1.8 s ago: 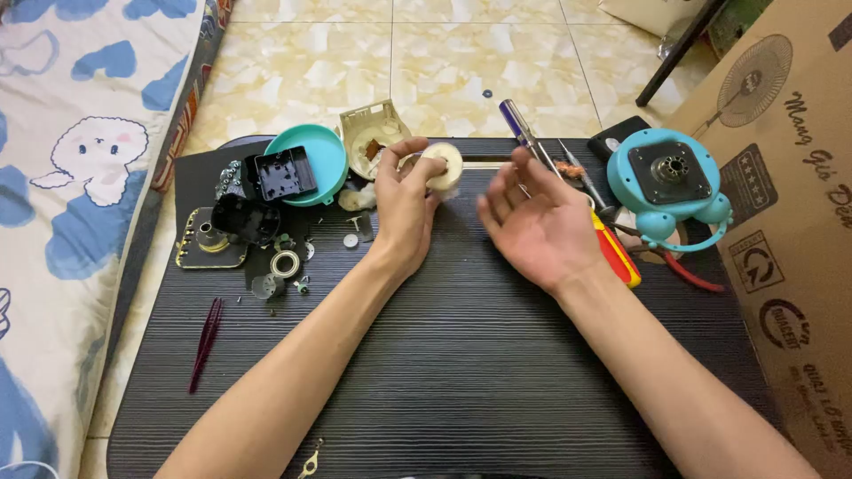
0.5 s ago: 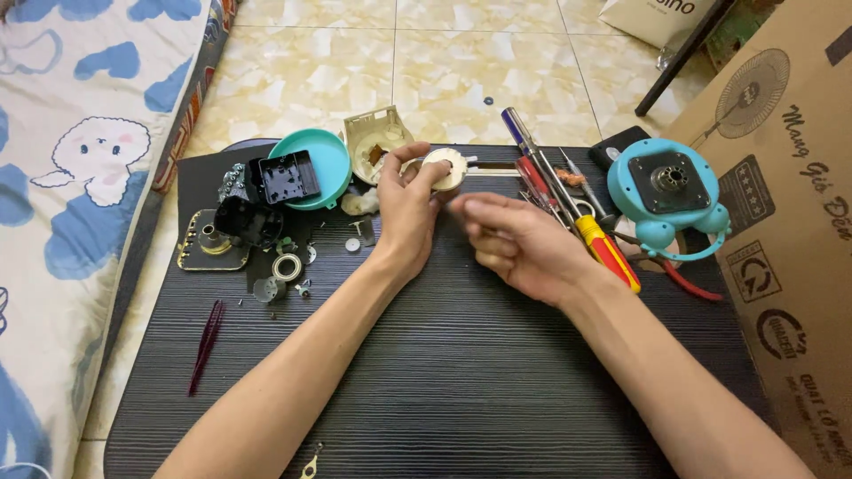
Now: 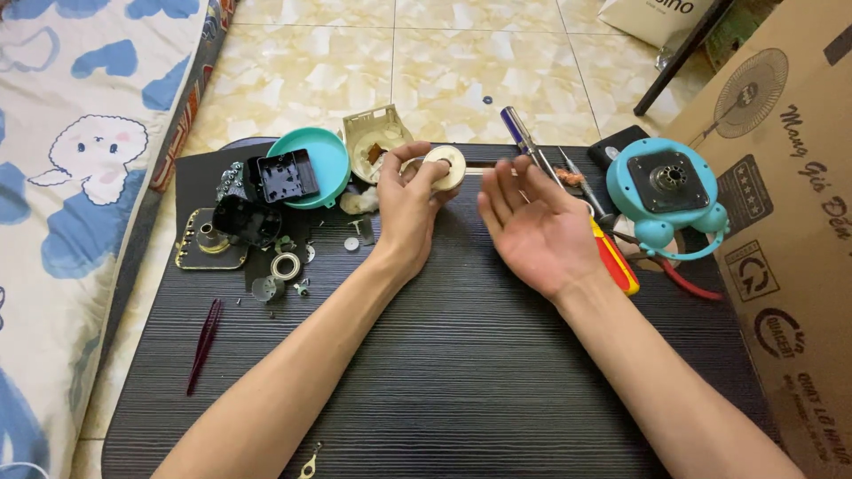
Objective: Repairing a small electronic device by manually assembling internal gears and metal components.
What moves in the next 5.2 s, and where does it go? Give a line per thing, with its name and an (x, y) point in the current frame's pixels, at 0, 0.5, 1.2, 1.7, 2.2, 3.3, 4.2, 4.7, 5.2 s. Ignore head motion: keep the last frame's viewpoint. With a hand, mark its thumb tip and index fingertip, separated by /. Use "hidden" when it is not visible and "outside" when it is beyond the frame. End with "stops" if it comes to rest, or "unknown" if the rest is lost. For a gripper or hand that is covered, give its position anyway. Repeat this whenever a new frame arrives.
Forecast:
right hand: (533, 168)/(522, 158) (485, 188)/(471, 183) (482, 189)/(466, 183) (528, 162)/(513, 156) (454, 210)/(446, 217) (513, 179)/(500, 176) (489, 194)/(482, 216) (542, 155)/(527, 154) (450, 212)/(443, 221)

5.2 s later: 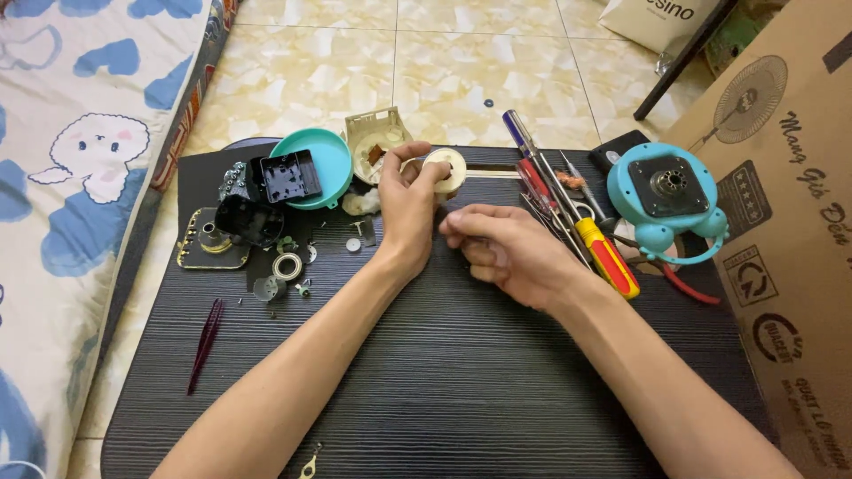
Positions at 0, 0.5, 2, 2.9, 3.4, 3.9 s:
right hand: (454, 214)/(446, 223) (540, 163)/(528, 160) (454, 215)/(448, 225) (536, 145)/(513, 135) (444, 230)/(440, 225) (490, 186)/(467, 180)

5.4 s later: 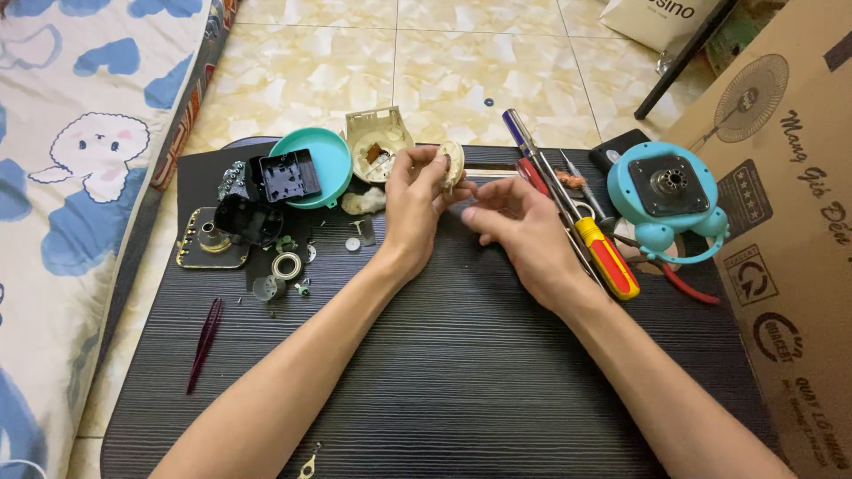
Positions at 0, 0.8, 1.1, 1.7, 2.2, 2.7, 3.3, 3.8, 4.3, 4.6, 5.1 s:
left hand: (440, 154)/(438, 148) (437, 154)/(424, 139) (439, 156)/(433, 140) (442, 155)/(437, 139) (438, 166)/(424, 140) (440, 163)/(424, 140) (434, 169)/(420, 143) (434, 164)/(425, 143) (437, 163)/(421, 142) (433, 167)/(414, 142) (432, 165)/(410, 141)
right hand: (463, 214)/(478, 195) (510, 172)/(496, 173) (546, 151)/(534, 151) (460, 211)/(450, 211) (539, 152)/(529, 147) (456, 207)/(450, 216) (542, 146)/(530, 140) (474, 173)/(468, 177) (485, 180)/(475, 188) (535, 154)/(524, 156) (455, 196)/(456, 214)

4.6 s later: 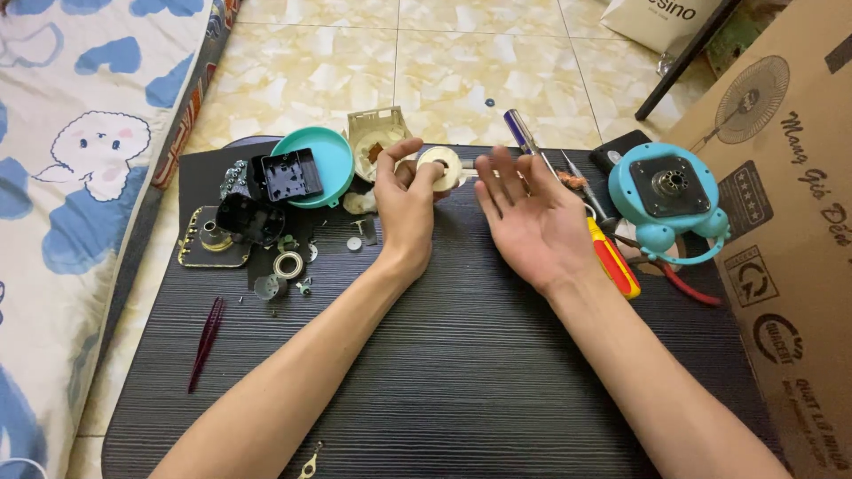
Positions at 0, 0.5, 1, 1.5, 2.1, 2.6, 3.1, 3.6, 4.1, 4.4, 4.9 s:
left hand: (435, 168)/(416, 143) (434, 166)/(412, 142) (434, 168)/(414, 144) (438, 165)/(419, 142) (440, 165)/(433, 145) (444, 165)/(430, 141) (437, 169)/(415, 141) (436, 168)/(435, 143) (440, 168)/(439, 141) (437, 169)/(418, 142) (433, 167)/(416, 143)
right hand: (536, 155)/(525, 157) (456, 197)/(458, 214) (545, 148)/(533, 147) (465, 189)/(457, 194) (493, 174)/(481, 184) (478, 178)/(469, 193) (547, 151)/(535, 157) (478, 177)/(474, 171) (463, 194)/(460, 193) (489, 176)/(482, 180) (516, 162)/(511, 168)

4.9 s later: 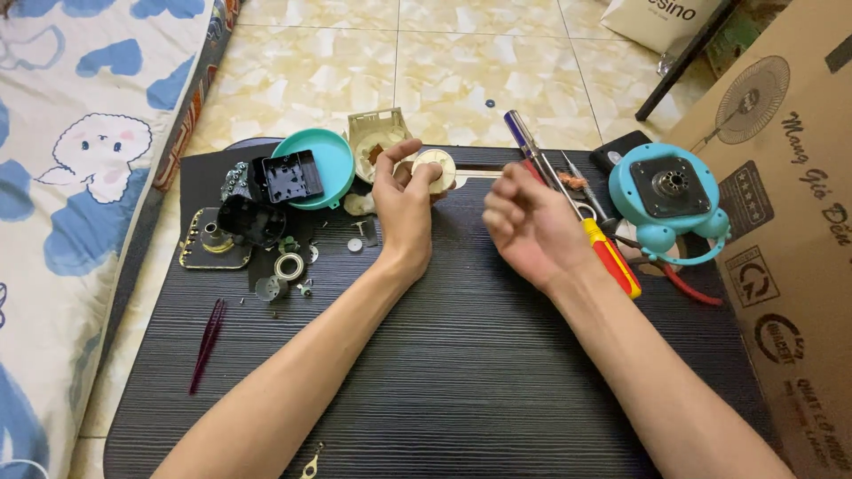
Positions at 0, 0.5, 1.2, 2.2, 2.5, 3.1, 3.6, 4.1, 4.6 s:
right hand: (516, 162)/(511, 168) (496, 180)/(482, 179) (467, 183)/(461, 193) (459, 188)/(454, 192) (484, 185)/(474, 189) (476, 177)/(467, 189) (530, 159)/(521, 165) (467, 189)/(458, 208) (532, 160)/(522, 157)

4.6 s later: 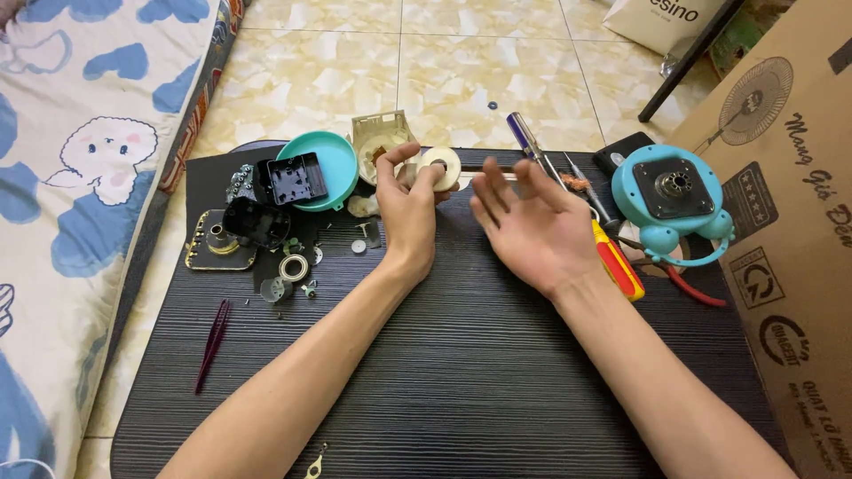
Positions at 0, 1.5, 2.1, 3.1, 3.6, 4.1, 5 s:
left hand: (435, 169)/(414, 146) (436, 170)/(415, 149) (437, 169)/(414, 148) (440, 166)/(434, 147) (443, 159)/(430, 157) (451, 157)/(436, 153) (442, 165)/(415, 148)
right hand: (533, 163)/(523, 160) (456, 206)/(448, 222) (531, 160)/(519, 164) (491, 186)/(476, 191) (493, 189)/(472, 192) (454, 200)/(452, 213) (532, 169)/(526, 172)

